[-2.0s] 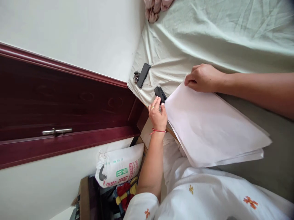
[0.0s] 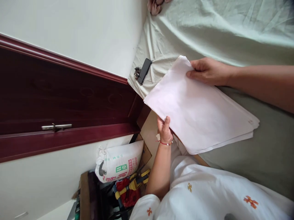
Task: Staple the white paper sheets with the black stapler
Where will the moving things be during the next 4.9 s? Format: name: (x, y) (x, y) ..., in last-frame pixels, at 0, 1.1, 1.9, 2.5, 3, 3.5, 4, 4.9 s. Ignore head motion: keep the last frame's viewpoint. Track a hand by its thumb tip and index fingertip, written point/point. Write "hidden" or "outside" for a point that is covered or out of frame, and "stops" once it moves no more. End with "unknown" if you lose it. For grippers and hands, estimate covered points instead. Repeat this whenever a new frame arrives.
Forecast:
stack of white paper sheets: (197, 110) (187, 109) (188, 110) (189, 109) (191, 110) (193, 110) (193, 109) (195, 112)
left hand: (168, 116)/(165, 109) (159, 115)/(161, 113) (163, 115)/(161, 110) (167, 115)/(167, 113) (164, 115)/(165, 113) (160, 115)/(164, 113) (161, 115)/(165, 115) (163, 115)/(165, 112)
right hand: (187, 76)/(188, 80) (186, 78)/(186, 80) (184, 90)/(187, 88) (182, 81)/(187, 86) (184, 83)/(187, 84) (185, 84)/(189, 83) (186, 84)/(189, 83) (183, 86)/(186, 85)

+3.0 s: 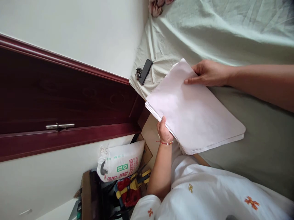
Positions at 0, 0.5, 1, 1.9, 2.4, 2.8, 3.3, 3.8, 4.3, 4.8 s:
stack of white paper sheets: (192, 110) (194, 110) (194, 109) (195, 113) (188, 111) (166, 110) (166, 92) (176, 95) (163, 90) (171, 93)
left hand: (164, 115)/(166, 113) (161, 115)/(165, 113) (162, 115)/(166, 115) (164, 115)/(166, 112) (160, 114)/(161, 112) (148, 117)/(154, 111) (156, 114)/(157, 114) (153, 120)/(149, 119) (153, 120)/(146, 115) (162, 122)/(154, 116)
right hand: (184, 84)/(187, 85) (185, 84)/(189, 84) (187, 84)/(190, 83) (184, 86)/(186, 86) (183, 89)/(185, 89) (185, 90)/(187, 93) (188, 89)/(181, 81) (192, 81)/(188, 75) (189, 88)/(186, 84) (191, 90)/(184, 84)

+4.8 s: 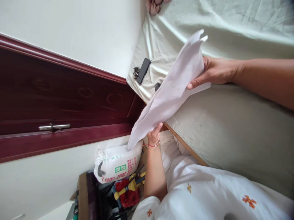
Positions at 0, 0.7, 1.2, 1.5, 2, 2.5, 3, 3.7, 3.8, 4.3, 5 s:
stack of white paper sheets: (169, 93) (160, 91) (163, 100) (164, 87) (209, 124) (223, 121) (223, 121) (224, 121) (223, 120) (216, 118) (211, 121)
left hand: (160, 122)/(152, 116) (161, 121)/(152, 112) (153, 118)/(146, 112) (149, 119)/(145, 112) (165, 121)/(166, 119) (180, 111)/(180, 112) (172, 107)/(170, 108) (168, 107)/(170, 108) (165, 107)/(167, 108) (157, 107)/(160, 111) (154, 109)/(158, 106)

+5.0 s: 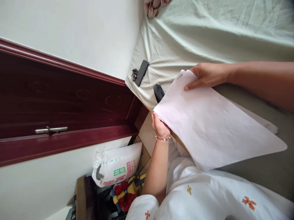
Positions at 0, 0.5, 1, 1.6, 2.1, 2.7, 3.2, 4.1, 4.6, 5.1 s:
stack of white paper sheets: (209, 122) (208, 124) (211, 120) (213, 120) (193, 109) (179, 105) (180, 106) (155, 85) (171, 92) (161, 96)
left hand: (152, 111)/(157, 108) (148, 110)/(160, 102) (154, 111)/(159, 109) (157, 109)/(160, 111) (153, 108)/(159, 103) (151, 109)/(154, 105) (150, 110)/(156, 104) (147, 110)/(149, 106) (157, 119)/(146, 110) (147, 115)/(139, 109)
right hand: (185, 90)/(182, 88) (186, 96)/(187, 92) (179, 76)/(186, 81) (181, 77)/(186, 79) (180, 78)/(193, 79) (181, 87)/(191, 84) (182, 91)/(192, 90) (185, 84)/(183, 82) (186, 88)/(183, 83) (185, 94)/(185, 88)

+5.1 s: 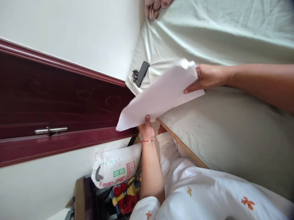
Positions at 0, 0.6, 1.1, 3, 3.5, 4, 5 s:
stack of white paper sheets: (161, 97) (158, 86) (168, 91) (159, 82) (162, 80) (166, 84) (211, 117)
left hand: (147, 116)/(139, 109) (155, 118)/(147, 111) (147, 119)/(145, 114) (145, 116)/(140, 110) (159, 116)/(151, 108) unknown
right hand: (184, 95)/(184, 89) (183, 92)/(184, 86) (183, 87)/(185, 84) (184, 80)/(181, 80) (184, 85)/(182, 78) (185, 76)/(182, 73) (185, 86)/(188, 88)

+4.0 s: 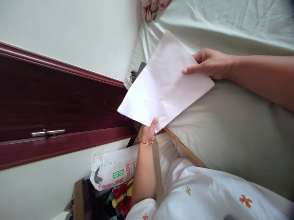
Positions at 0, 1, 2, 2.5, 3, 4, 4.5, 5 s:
stack of white paper sheets: (164, 84) (210, 117) (213, 115) (211, 115) (208, 111) (224, 126) (212, 112) (200, 111)
right hand: (183, 75)/(180, 73) (184, 86)/(187, 88) (187, 77)/(196, 78) (192, 74)/(194, 76) (193, 74)/(194, 75) (186, 82)/(189, 84) (185, 72)/(191, 74) unknown

